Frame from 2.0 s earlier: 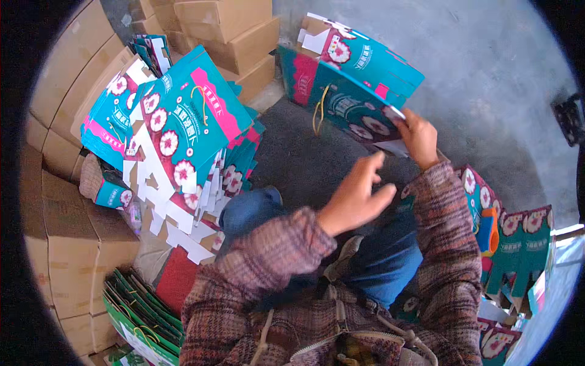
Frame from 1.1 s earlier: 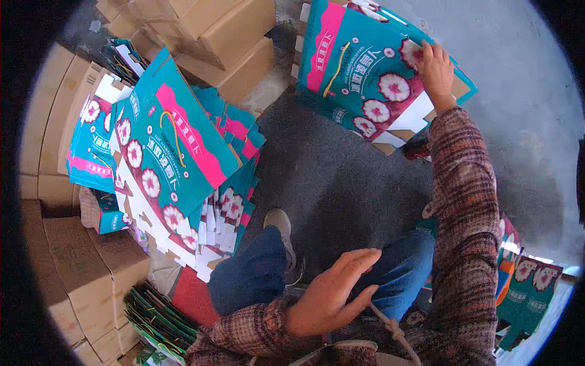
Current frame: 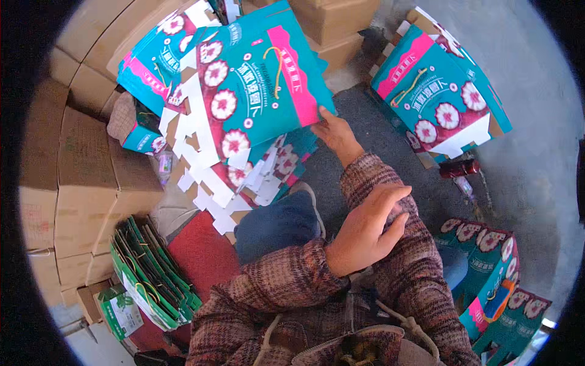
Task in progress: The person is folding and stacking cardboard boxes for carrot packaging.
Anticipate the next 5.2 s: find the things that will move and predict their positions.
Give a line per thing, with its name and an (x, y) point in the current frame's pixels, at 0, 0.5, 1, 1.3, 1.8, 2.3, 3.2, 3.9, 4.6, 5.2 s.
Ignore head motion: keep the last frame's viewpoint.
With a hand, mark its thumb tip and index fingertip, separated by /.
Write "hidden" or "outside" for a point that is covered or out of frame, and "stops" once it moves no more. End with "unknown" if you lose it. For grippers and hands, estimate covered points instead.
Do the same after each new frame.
teal carrot gift box: (434, 96) (416, 109) (425, 112) (429, 113) (441, 122) (439, 122) (430, 125) (460, 161) (453, 290) (470, 323)
left hand: (403, 217)/(408, 186) (397, 227)/(407, 193) (414, 224)/(425, 195) (418, 224)/(428, 195) (411, 212)/(418, 187) (413, 209)/(422, 182) (414, 197)/(420, 170) (422, 170)/(396, 94) (483, 229)/(504, 188) (508, 227)/(504, 203)
right hand: (317, 102)/(312, 109) (411, 133)/(426, 109) (425, 129)/(441, 108) (422, 133)/(439, 112) (414, 145)/(432, 124) (438, 146)/(458, 143) (459, 138)/(452, 133) (510, 203)/(502, 187) (489, 226)/(481, 223) (459, 291)/(505, 264)

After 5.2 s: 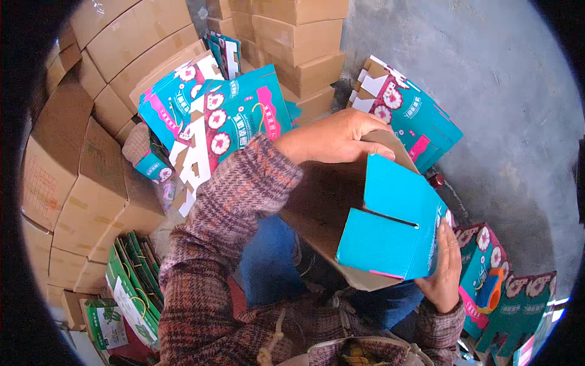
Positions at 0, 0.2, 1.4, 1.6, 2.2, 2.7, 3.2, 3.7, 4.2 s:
teal carrot gift box: (370, 215) (363, 230) (368, 155) (411, 123) (326, 21) (262, 18) (239, 23) (235, 43) hidden
teal carrot gift box: (238, 119) (238, 119) (238, 119) (238, 119) (238, 119) (238, 119) (238, 119) (238, 119) (266, 143)
left hand: (392, 156)/(392, 148) (377, 166)/(380, 164) (331, 100)/(328, 86) (248, 45)/(242, 38) (271, 136)/(261, 117) (275, 141)/(268, 123) (278, 144)/(272, 127) (274, 144)/(267, 126) (268, 139)/(264, 123)
right hand: (416, 263)/(447, 220) (428, 263)/(440, 225) (473, 220)/(474, 217) (500, 203)/(503, 195) (382, 25)/(384, 25) (286, 4)/(294, 7) outside (300, 72)/(299, 63) (320, 158)/(331, 148)

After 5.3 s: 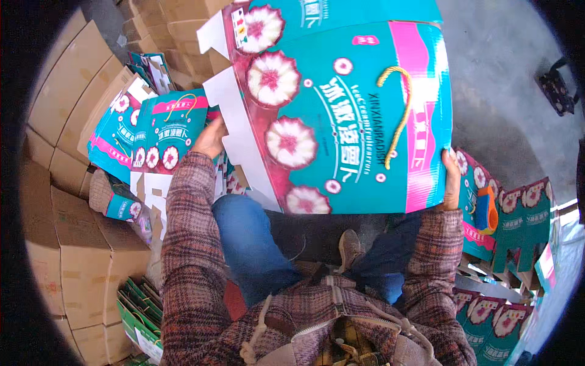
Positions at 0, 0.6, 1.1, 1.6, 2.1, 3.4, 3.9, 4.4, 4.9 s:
teal carrot gift box: (334, 114) (358, 181) (372, 191) (350, 173) (344, 169) (345, 177) (349, 187) (346, 188) (344, 193)
left hand: (220, 109)/(235, 107) (345, 174)/(345, 171) (360, 165)/(360, 156) (358, 182)/(356, 180) (327, 164)/(327, 157) (329, 183)/(335, 156) (333, 196)/(340, 164) (339, 240)/(332, 210) (354, 257)/(351, 230)
right hand: (445, 148)/(433, 138) (390, 177)/(374, 164) (388, 178)/(382, 179) (361, 176)/(358, 172) (373, 177)/(385, 162) (336, 233)/(340, 218) (342, 240)/(339, 233) (345, 211)/(349, 202) (375, 135)/(361, 150)

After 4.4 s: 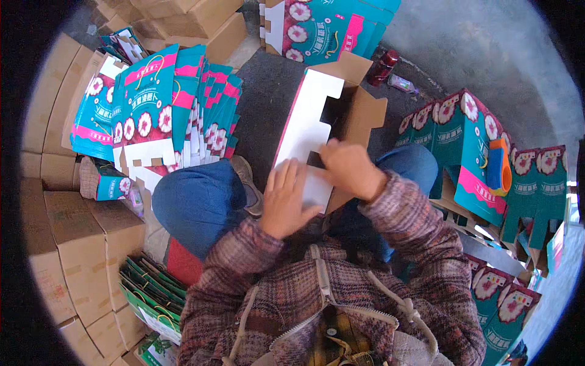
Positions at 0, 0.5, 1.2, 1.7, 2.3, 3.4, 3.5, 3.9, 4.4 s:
teal carrot gift box: (324, 133) (320, 139) (295, 123) (301, 122) (312, 146) (319, 140) (316, 140) (313, 139) (308, 142)
left hand: (318, 200)/(306, 162) (339, 220)/(333, 186) (279, 154)/(271, 136) (300, 167)/(289, 144) (240, 146)/(255, 149) (260, 149)/(251, 145) (260, 148)/(256, 145) (281, 152)/(269, 152) (258, 157)/(258, 160)
right hand: (324, 162)/(329, 151) (356, 64)/(341, 85) (337, 131)/(328, 89) (338, 138)/(323, 114) (364, 83)/(353, 97) (365, 108)/(362, 112) (360, 109)/(361, 109) (350, 95)/(350, 101) (349, 114)/(355, 94)

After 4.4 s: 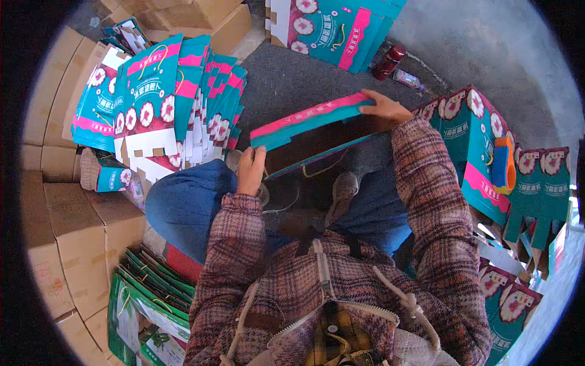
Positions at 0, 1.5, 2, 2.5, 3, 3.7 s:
orange and blue tape dispenser: (503, 165) (503, 165) (511, 157) (503, 162) (487, 77) (388, 89)
left hand: (263, 146)/(263, 149) (262, 142)/(273, 142) (283, 149)/(278, 151) (280, 151)/(276, 147) (276, 154)/(274, 152) (274, 170)/(268, 168)
right hand: (357, 105)/(363, 85) (353, 116)/(371, 107) (513, 140)/(524, 142) (502, 160)/(507, 169) (496, 81)/(484, 82) (380, 93)/(389, 94)

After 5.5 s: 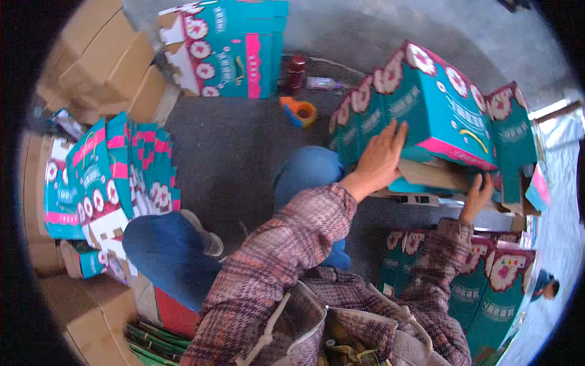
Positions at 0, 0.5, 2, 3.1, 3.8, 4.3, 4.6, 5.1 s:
teal carrot gift box: (96, 183) (96, 183) (90, 144) (205, 160) (222, 187) (218, 167) (211, 167) (206, 169)
left hand: (401, 164)/(403, 121) (176, 198)/(173, 168) (69, 221)/(68, 215) (162, 147)/(120, 126) (188, 177)/(178, 159) (178, 195)/(178, 182) (178, 195)/(180, 185) (170, 208)/(168, 192)
right hand: (479, 173)/(487, 171) (284, 171)/(273, 158) (268, 163)/(263, 155) (230, 139)/(233, 140) (214, 162)/(223, 166) (240, 104)/(247, 112) (227, 99)/(235, 94) (255, 125)/(246, 115)

